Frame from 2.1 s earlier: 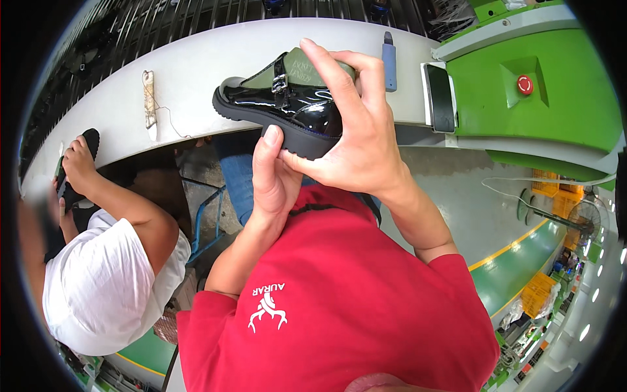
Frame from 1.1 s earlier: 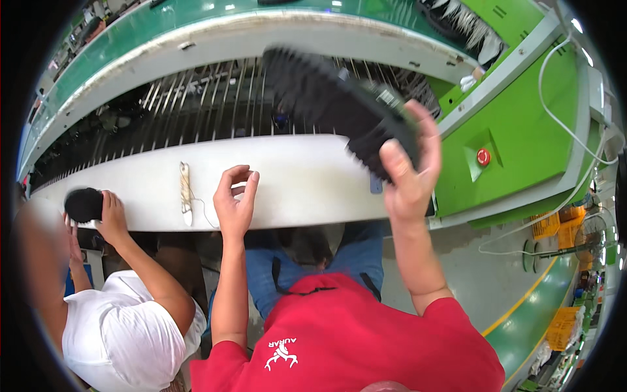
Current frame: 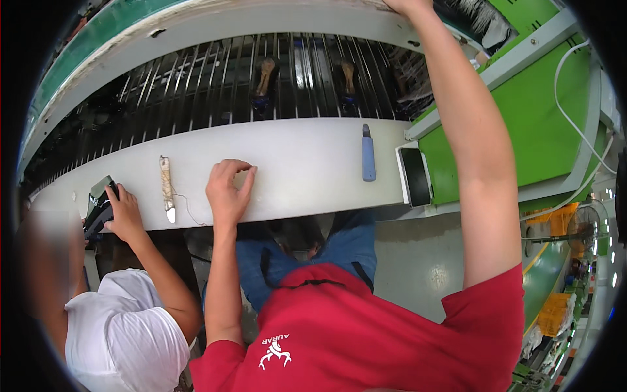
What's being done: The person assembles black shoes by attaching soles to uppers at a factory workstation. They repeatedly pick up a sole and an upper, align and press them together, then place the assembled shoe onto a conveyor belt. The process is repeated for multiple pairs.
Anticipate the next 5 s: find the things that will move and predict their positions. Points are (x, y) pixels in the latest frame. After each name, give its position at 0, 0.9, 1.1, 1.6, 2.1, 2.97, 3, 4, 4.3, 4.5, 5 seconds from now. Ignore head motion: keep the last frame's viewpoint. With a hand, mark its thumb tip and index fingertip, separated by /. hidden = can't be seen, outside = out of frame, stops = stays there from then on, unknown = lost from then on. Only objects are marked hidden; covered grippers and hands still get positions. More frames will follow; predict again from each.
black rubber sole: hidden hidden hidden hidden outside (315, 184) (314, 189) (277, 164) (281, 162) (278, 163) (275, 158)
black patent upper on green last: (347, 83) (347, 83) (347, 83) (347, 83) (347, 83) (347, 83) (347, 83) (329, 77) (335, 79) (350, 76) (334, 138)
left hand: (251, 169)/(246, 169) (247, 169)/(241, 169) (248, 169)/(242, 168) (250, 169)/(245, 170) (258, 165)/(253, 165) (309, 190)/(303, 176) (311, 201)/(307, 189) (253, 128)/(246, 130) (255, 126)/(247, 127) (253, 128)/(244, 129) (254, 114)/(249, 111)
right hand: outside outside outside outside outside (328, 187)/(330, 167) (330, 199)/(330, 181) (315, 94)/(343, 74) (333, 76)/(342, 73) (373, 74)/(344, 78) (324, 172)/(354, 139)

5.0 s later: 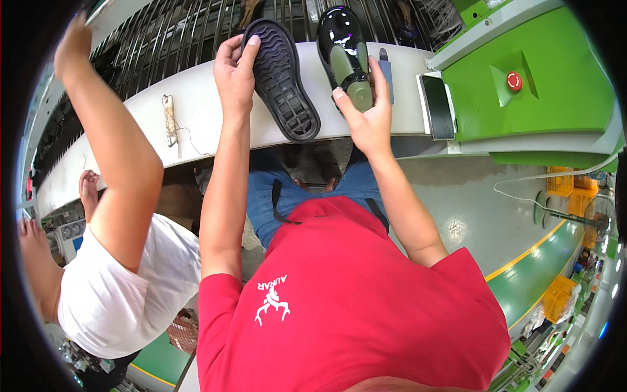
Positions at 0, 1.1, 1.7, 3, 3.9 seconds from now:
black rubber sole: (281, 81) (290, 76) (295, 80) (305, 94) (279, 80)
black patent upper on green last: (346, 57) (364, 84) (343, 72) (342, 113) (332, 82)
left hand: (255, 37)/(251, 37) (219, 30)/(272, 16) (261, 34)/(273, 23) (283, 46)/(284, 40) (235, 29)/(242, 26)
right hand: (335, 94)/(369, 61) (344, 122)/(378, 91) (340, 104)/(362, 77) (323, 47)/(322, 35) (328, 91)/(343, 58)

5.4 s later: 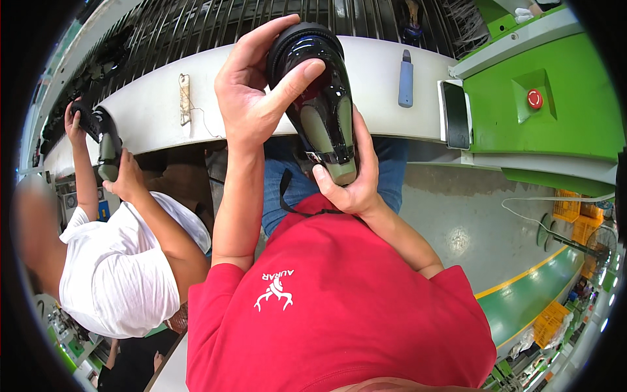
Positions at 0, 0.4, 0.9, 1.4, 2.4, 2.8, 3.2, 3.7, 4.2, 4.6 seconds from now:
black rubber sole: (302, 32) (305, 32) (306, 32) (305, 35) (303, 50) (306, 45) (307, 46) (315, 82) (311, 96) (306, 111)
black patent upper on green last: (319, 108) (321, 107) (321, 108) (321, 109) (321, 120) (328, 116) (338, 104) (359, 98) (356, 101) (352, 103)
left hand: (319, 66)/(290, 19) (320, 67)/(291, 20) (320, 67)/(293, 23) (323, 68)/(292, 28) (321, 88)/(301, 38) (331, 79)/(317, 30) (341, 73)/(328, 24) (322, 105)/(306, 69) (311, 113)/(300, 88) (303, 109)/(301, 91)
right hand: (319, 169)/(352, 104) (320, 169)/(353, 105) (320, 167)/(353, 104) (320, 167)/(352, 104) (319, 173)/(355, 109) (323, 166)/(359, 104) (335, 149)/(368, 95) (363, 137)/(369, 90) (370, 130)/(357, 97) (355, 136)/(363, 97)

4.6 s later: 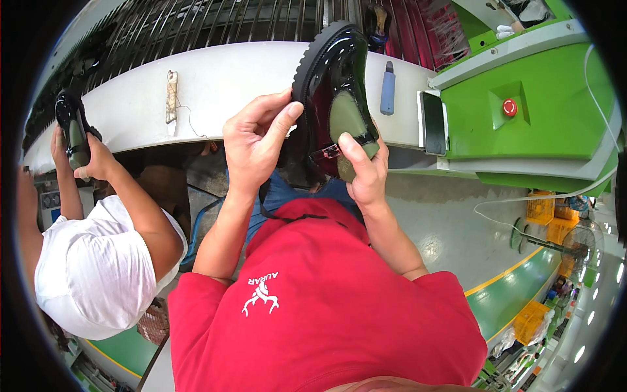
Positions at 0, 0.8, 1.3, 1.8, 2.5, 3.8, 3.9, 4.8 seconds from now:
black rubber sole: (297, 113) (296, 157) (300, 170) (292, 160) (245, 122) (334, 74) (327, 80) (332, 65)
black patent upper on green last: (340, 108) (282, 193) (281, 199) (274, 198) (300, 145) (279, 70) (278, 69) (291, 64)
left hand: (295, 110)/(294, 93) (216, 122)/(248, 114) (220, 123)/(255, 122) (217, 120)/(252, 120) (275, 110)/(253, 97) (305, 86)/(275, 42) (301, 83)/(273, 43) (317, 77)/(287, 44)
right hand: (342, 138)/(350, 103) (294, 153)/(295, 131) (289, 155)/(285, 140) (298, 175)/(291, 143) (317, 199)/(341, 150) (316, 31)/outside (336, 23)/outside (347, 18)/(305, 23)

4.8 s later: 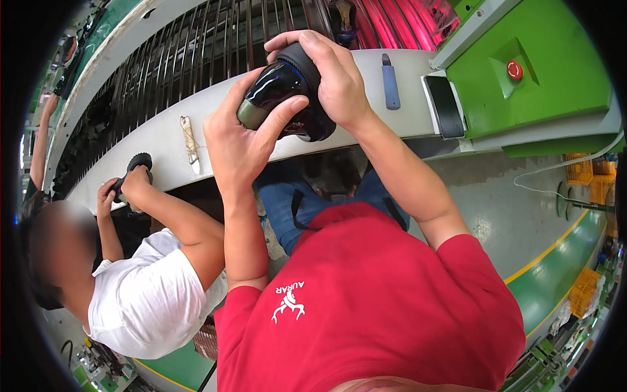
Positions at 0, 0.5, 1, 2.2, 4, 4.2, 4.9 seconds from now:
black rubber sole: (313, 83) (323, 83) (324, 84) (334, 108) (347, 164) (305, 186) (307, 141)
black patent upper on green last: (274, 94) (283, 93) (283, 97) (297, 88) (299, 170) (267, 179) (297, 120)
left hand: (302, 100)/(267, 76) (313, 102)/(274, 74) (314, 102)/(276, 74) (323, 95)/(285, 65) (323, 205)/(302, 141) (212, 168)/(277, 146) (306, 150)/(284, 110)
right hand: (309, 35)/(275, 52) (323, 37)/(288, 52) (325, 39)/(292, 49) (314, 46)/(303, 41) (333, 116)/(258, 120) (314, 217)/(265, 112) (318, 144)/(326, 107)

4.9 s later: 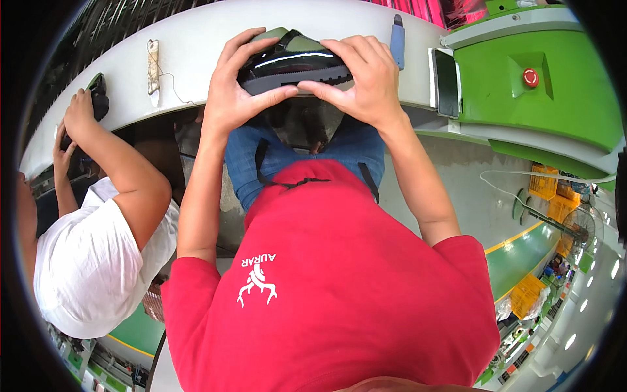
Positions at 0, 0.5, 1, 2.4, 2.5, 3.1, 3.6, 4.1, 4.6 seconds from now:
black rubber sole: (294, 79) (299, 79) (328, 101) (296, 50) (300, 53) (311, 56) (312, 58) (308, 63) (309, 62)
black patent upper on green last: (289, 53) (295, 52) (320, 68) (316, 21) (319, 25) (322, 32) (322, 36) stops
left hand: (291, 89)/(276, 39) (286, 82)/(284, 34) (309, 97)/(332, 41) (283, 61)/outside (277, 63)/(223, 4) (305, 60)/(276, 15) (303, 60)/(276, 17) (299, 64)/(273, 20) (299, 59)/(274, 20)
right hand: (306, 85)/(328, 45) (305, 84)/(334, 48) (327, 113)/(348, 71) (320, 84)/(359, 16) (324, 79)/(354, 18) (322, 73)/(362, 18) (324, 72)/(362, 26) (323, 71)/(367, 27) (330, 65)/(363, 29)

